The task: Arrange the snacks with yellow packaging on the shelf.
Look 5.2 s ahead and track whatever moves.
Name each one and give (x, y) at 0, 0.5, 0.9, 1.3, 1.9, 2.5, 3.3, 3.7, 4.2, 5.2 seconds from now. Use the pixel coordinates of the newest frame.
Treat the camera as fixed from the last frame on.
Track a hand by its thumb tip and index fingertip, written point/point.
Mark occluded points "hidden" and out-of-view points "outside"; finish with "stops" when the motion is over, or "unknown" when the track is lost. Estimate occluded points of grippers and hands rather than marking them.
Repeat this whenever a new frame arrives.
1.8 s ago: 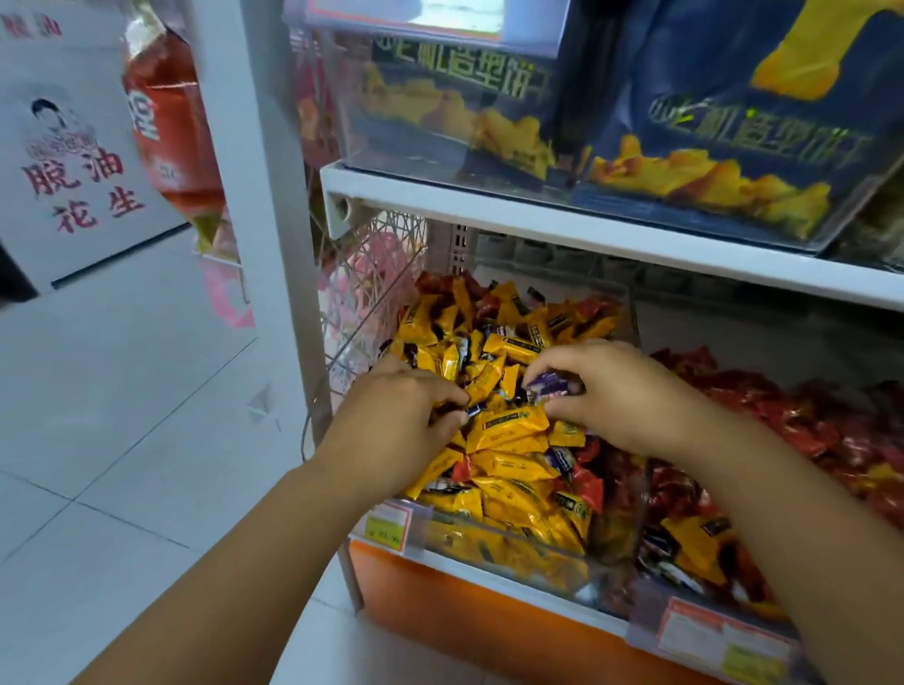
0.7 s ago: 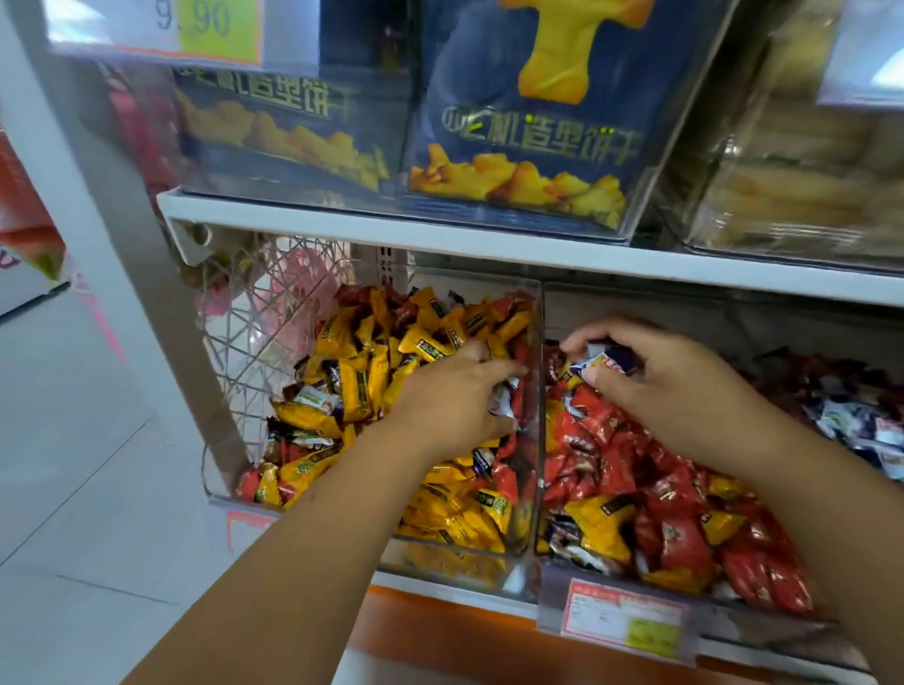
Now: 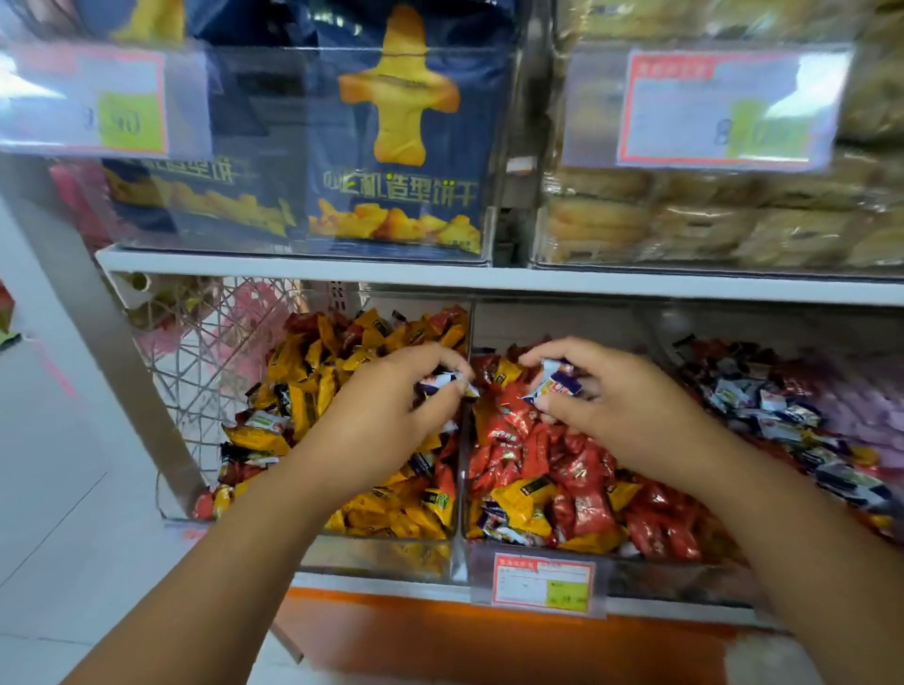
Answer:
purple and white wrapped candy: (554, 381) (876, 415) hidden hidden hidden hidden hidden hidden hidden hidden
purple and white wrapped candy: (444, 381) (797, 398) hidden hidden hidden hidden hidden hidden hidden hidden
bunch of purple and white candies: hidden hidden hidden hidden (409, 386) (430, 390) (414, 390) (422, 342) (408, 396) (462, 360)
bunch of purple and white candies: hidden hidden hidden hidden hidden hidden (379, 413) (353, 376) (273, 366) (277, 416)
left hand: (462, 381)/(475, 382) (826, 409)/(821, 383) (728, 401)/(734, 335) (392, 444)/(397, 382) (362, 412)/(370, 367) (399, 393)/(407, 376) (382, 409)/(396, 383) (360, 372)/(366, 366) (287, 366)/(287, 356) (312, 438)/(283, 406)
right hand: (534, 400)/(512, 363) (845, 418)/(832, 396) (811, 408)/(793, 368) (532, 403)/(504, 398) (419, 377)/(398, 373) (432, 413)/(400, 376) (411, 409)/(388, 384) (410, 368)/(400, 331) (407, 414)/(385, 405) (440, 352)/(430, 355)

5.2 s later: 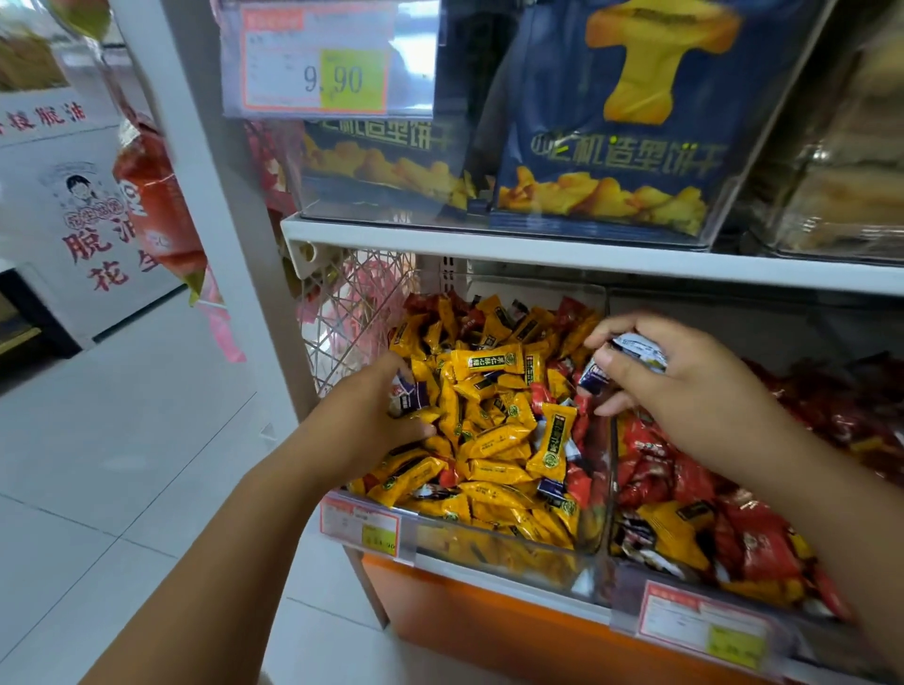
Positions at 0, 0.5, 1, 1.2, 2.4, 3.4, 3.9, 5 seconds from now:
bunch of purple and white candies: (621, 359) (675, 385) (716, 400) (710, 405) (722, 411) (723, 417) (824, 437) hidden
bunch of purple and white candies: (407, 395) (571, 430) (539, 428) (546, 425) (550, 430) (534, 394) (628, 380) hidden
left hand: (438, 422)/(412, 386) (598, 450)/(591, 442) (576, 464)/(565, 396) (572, 455)/(560, 399) (587, 461)/(547, 408) (558, 393)/(566, 388) (661, 380)/(671, 363) (744, 413)/(745, 354)
right hand: (593, 347)/(585, 350) (649, 359)/(634, 367) (684, 378)/(669, 381) (677, 384)/(664, 389) (686, 387)/(674, 395) (687, 394)/(680, 403) (779, 412)/(765, 411) (903, 432)/(894, 409)

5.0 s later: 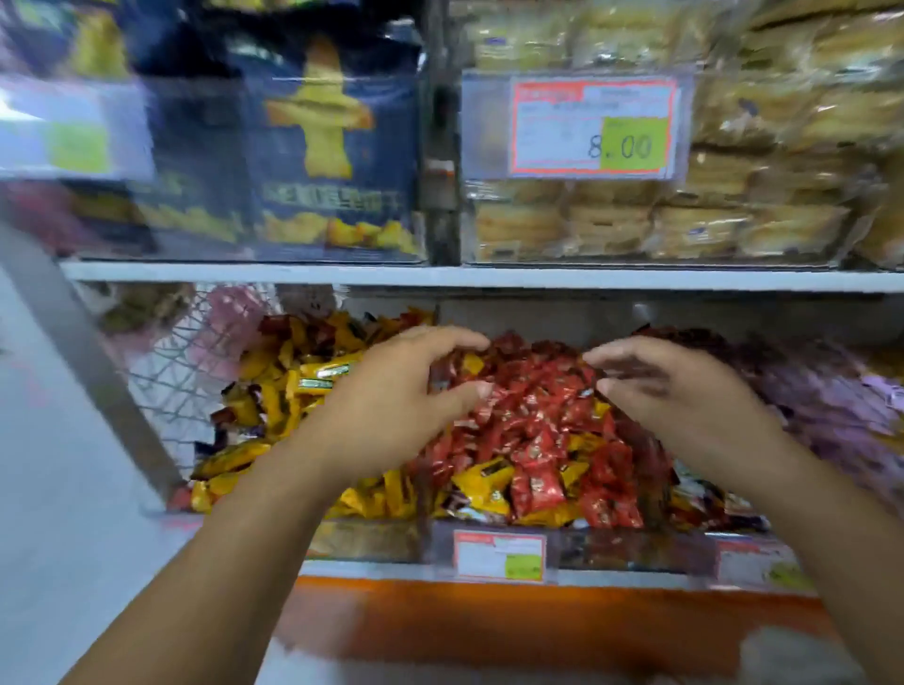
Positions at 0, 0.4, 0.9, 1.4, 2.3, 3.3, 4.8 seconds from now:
bunch of purple and white candies: hidden hidden hidden hidden (257, 415) (324, 397) (352, 379)
left hand: (489, 384)/(493, 339) (256, 503)/(272, 458) (187, 535)/(195, 497) (179, 528)/(197, 494) (176, 521)/(191, 481) (243, 445)/(216, 432) (278, 430)/(284, 402)
right hand: (593, 382)/(578, 366) (360, 434)/(331, 436) (282, 453)/(250, 424) (204, 429)/(184, 411) (231, 456)/(246, 392) (320, 414)/(312, 393) (344, 388)/(332, 382)

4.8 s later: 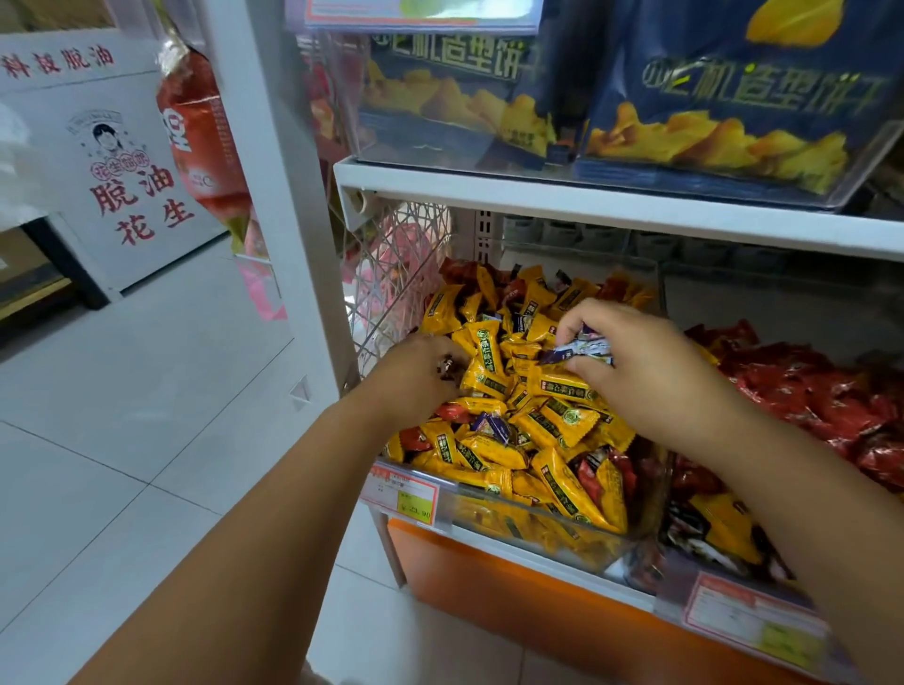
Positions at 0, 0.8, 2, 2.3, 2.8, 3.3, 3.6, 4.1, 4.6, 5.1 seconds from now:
bunch of purple and white candies: (579, 350) (571, 361) (513, 400) (789, 377) outside hidden hidden hidden hidden hidden
bunch of purple and white candies: (449, 367) (463, 356) (432, 382) (604, 384) outside hidden hidden hidden hidden hidden
red wrapped candy: hidden hidden hidden hidden hidden hidden hidden (461, 410) (455, 405) (438, 363)
left hand: (462, 386)/(467, 357) (459, 344)/(468, 327) (434, 360)/(447, 337) (613, 364)/(641, 338) outside (827, 414)/(844, 349) (486, 422)/(499, 375) (398, 451)/(415, 409) (384, 453)/(401, 400) (384, 457)/(397, 404)
right hand: (563, 359)/(556, 349) (557, 367)/(535, 343) (484, 410)/(478, 375) (735, 389)/(753, 348) outside outside (659, 411)/(620, 386) (494, 443)/(484, 395) (419, 415)/(403, 378) (437, 363)/(412, 353)

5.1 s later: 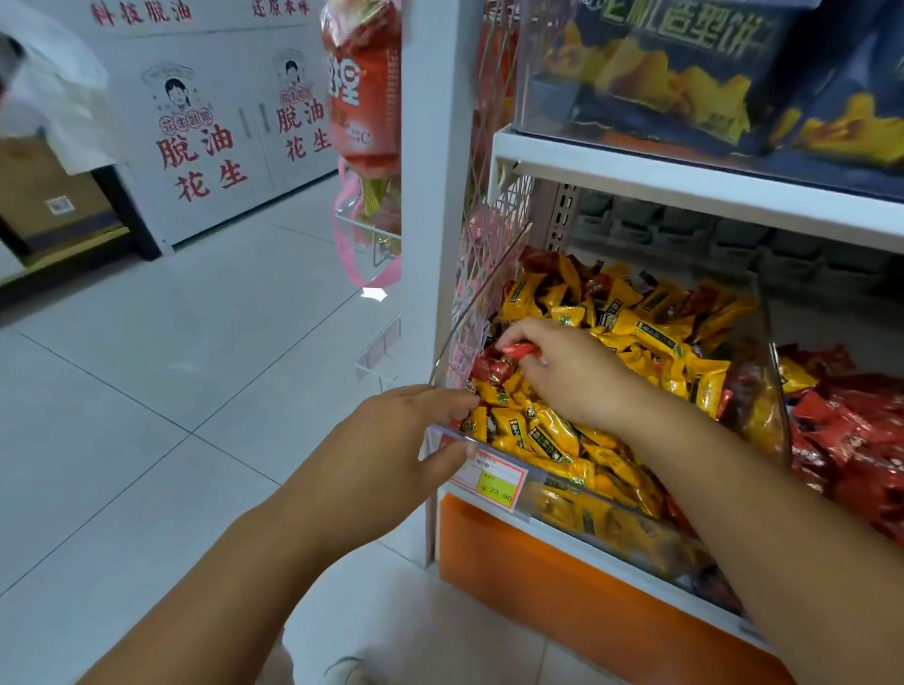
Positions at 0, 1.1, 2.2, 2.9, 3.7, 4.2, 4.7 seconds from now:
red wrapped candy: (520, 350) (899, 389) hidden hidden hidden hidden hidden
pair of red wrapped candies: hidden hidden hidden (505, 421) (490, 396) (744, 374) hidden
left hand: (478, 436)/(489, 385) (633, 476)/(649, 429) (474, 455)/(491, 397) (470, 456)/(480, 386) (457, 437)/(463, 363) (535, 456)/(548, 386) (597, 481)/(616, 411)
right hand: (521, 350)/(495, 337) (873, 399)/(846, 366) (517, 374)/(502, 347) (512, 430)/(477, 383) (474, 398)/(483, 388) (715, 378)/(742, 377) (866, 415)/(870, 374)

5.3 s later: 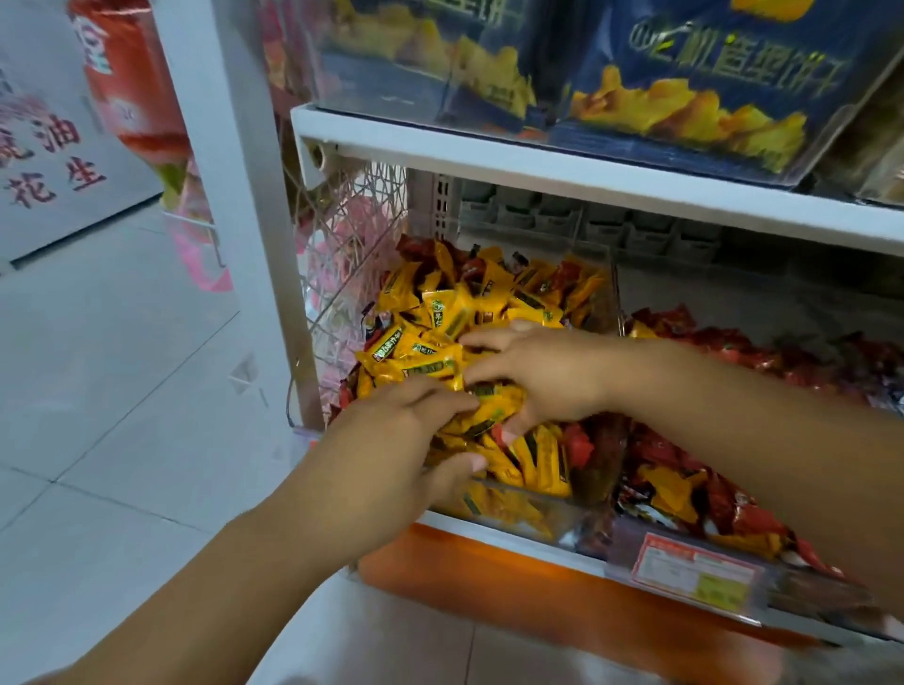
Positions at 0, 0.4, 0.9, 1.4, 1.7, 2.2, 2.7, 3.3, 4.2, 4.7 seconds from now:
bunch of red wrapped candies: hidden hidden hidden hidden (567, 388) (554, 418) (544, 423) (593, 370) (741, 397) hidden
red wrapped candy: hidden hidden hidden hidden hidden (516, 419) (488, 412) (531, 396) hidden hidden
purple and white wrapped candy: hidden hidden hidden hidden hidden hidden hidden (575, 329) (711, 324) (523, 331)
left hand: (492, 460)/(487, 390) (493, 416)/(500, 382) (514, 410)/(514, 390) (503, 408)/(500, 377) (491, 387)/(491, 379) (494, 428)/(528, 397) (494, 410)/(498, 404) (533, 397)/(536, 397) (720, 336)/(727, 292) (532, 338)/(548, 300)
right hand: (496, 439)/(445, 380) (554, 376)/(537, 372) (521, 407)/(491, 376) (559, 421)/(528, 386) (547, 343)/(521, 305) (572, 441)/(519, 409) (552, 439)/(520, 420) (588, 365)/(576, 335) (743, 394)/(735, 346) (655, 367)/(632, 354)

